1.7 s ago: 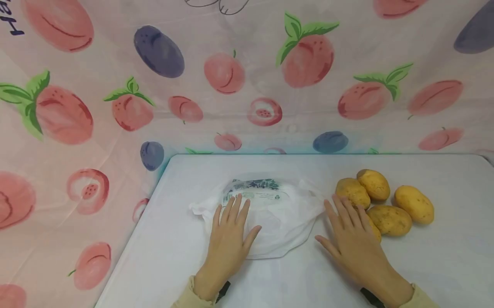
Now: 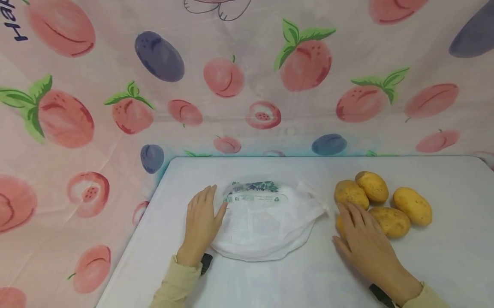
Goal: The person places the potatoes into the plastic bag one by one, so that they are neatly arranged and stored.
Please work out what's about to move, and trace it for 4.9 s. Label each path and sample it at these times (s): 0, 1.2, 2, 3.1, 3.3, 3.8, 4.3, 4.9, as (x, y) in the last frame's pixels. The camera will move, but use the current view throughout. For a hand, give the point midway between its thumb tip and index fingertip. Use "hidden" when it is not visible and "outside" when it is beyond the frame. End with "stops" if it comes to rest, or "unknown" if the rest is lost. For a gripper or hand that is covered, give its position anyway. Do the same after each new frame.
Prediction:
yellow potato: (352, 226) (349, 222) (347, 217) (336, 205) (331, 203) (319, 198) (307, 194) (291, 193)
right hand: (337, 221) (340, 222) (340, 215) (328, 203) (323, 202) (312, 199) (300, 194) (283, 193)

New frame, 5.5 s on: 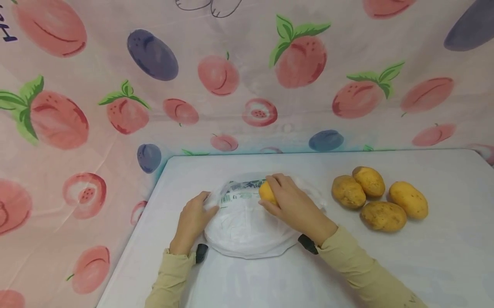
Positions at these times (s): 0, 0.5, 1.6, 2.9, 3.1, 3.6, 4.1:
yellow potato: (270, 192) (258, 192) (240, 194) (234, 191) stops
right hand: (264, 191) (252, 191) (236, 194) (230, 188) (230, 188) (231, 187) (235, 188)

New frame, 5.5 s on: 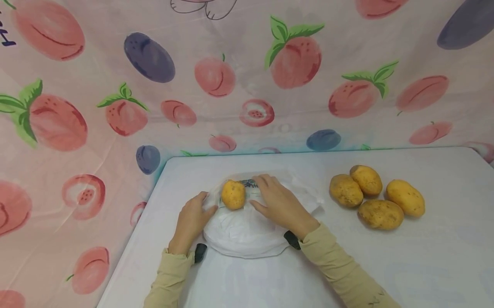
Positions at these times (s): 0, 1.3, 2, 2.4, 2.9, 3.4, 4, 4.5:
right hand: (254, 190) (282, 188) (297, 186) (306, 185) (316, 183) (325, 182) (332, 183) (335, 185)

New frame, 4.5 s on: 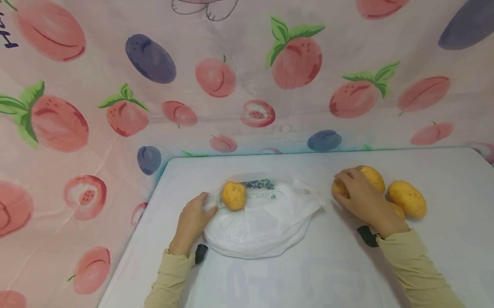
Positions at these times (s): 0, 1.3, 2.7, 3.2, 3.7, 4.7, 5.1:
brownish yellow potato: (346, 187) (345, 186) (326, 181) (315, 183) (302, 187) (283, 193) (277, 194)
right hand: (336, 186) (338, 187) (318, 183) (309, 185) (297, 189) (277, 195) (272, 196)

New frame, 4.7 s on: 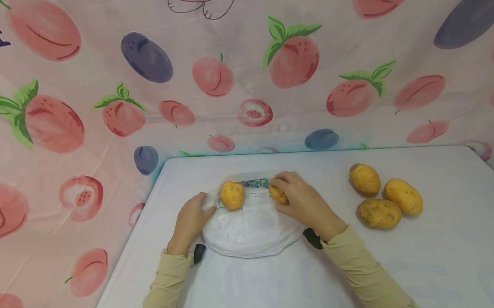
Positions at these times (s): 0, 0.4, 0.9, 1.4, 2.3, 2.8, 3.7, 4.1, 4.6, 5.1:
brownish yellow potato: (281, 192) (275, 193) (268, 194) (262, 193) (256, 190) stops
right hand: (275, 194) (270, 195) (264, 196) (258, 195) (251, 191) (248, 191) (250, 190) (253, 191) (268, 191) (279, 192)

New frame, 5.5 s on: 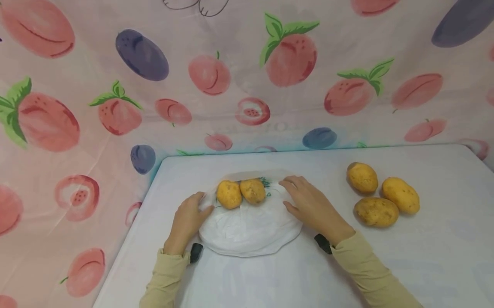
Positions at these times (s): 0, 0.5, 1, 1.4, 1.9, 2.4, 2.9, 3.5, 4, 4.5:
right hand: (284, 193) (295, 193) (305, 194) (315, 196) (327, 199) (337, 202) (345, 206) (350, 211) (355, 213) (351, 209)

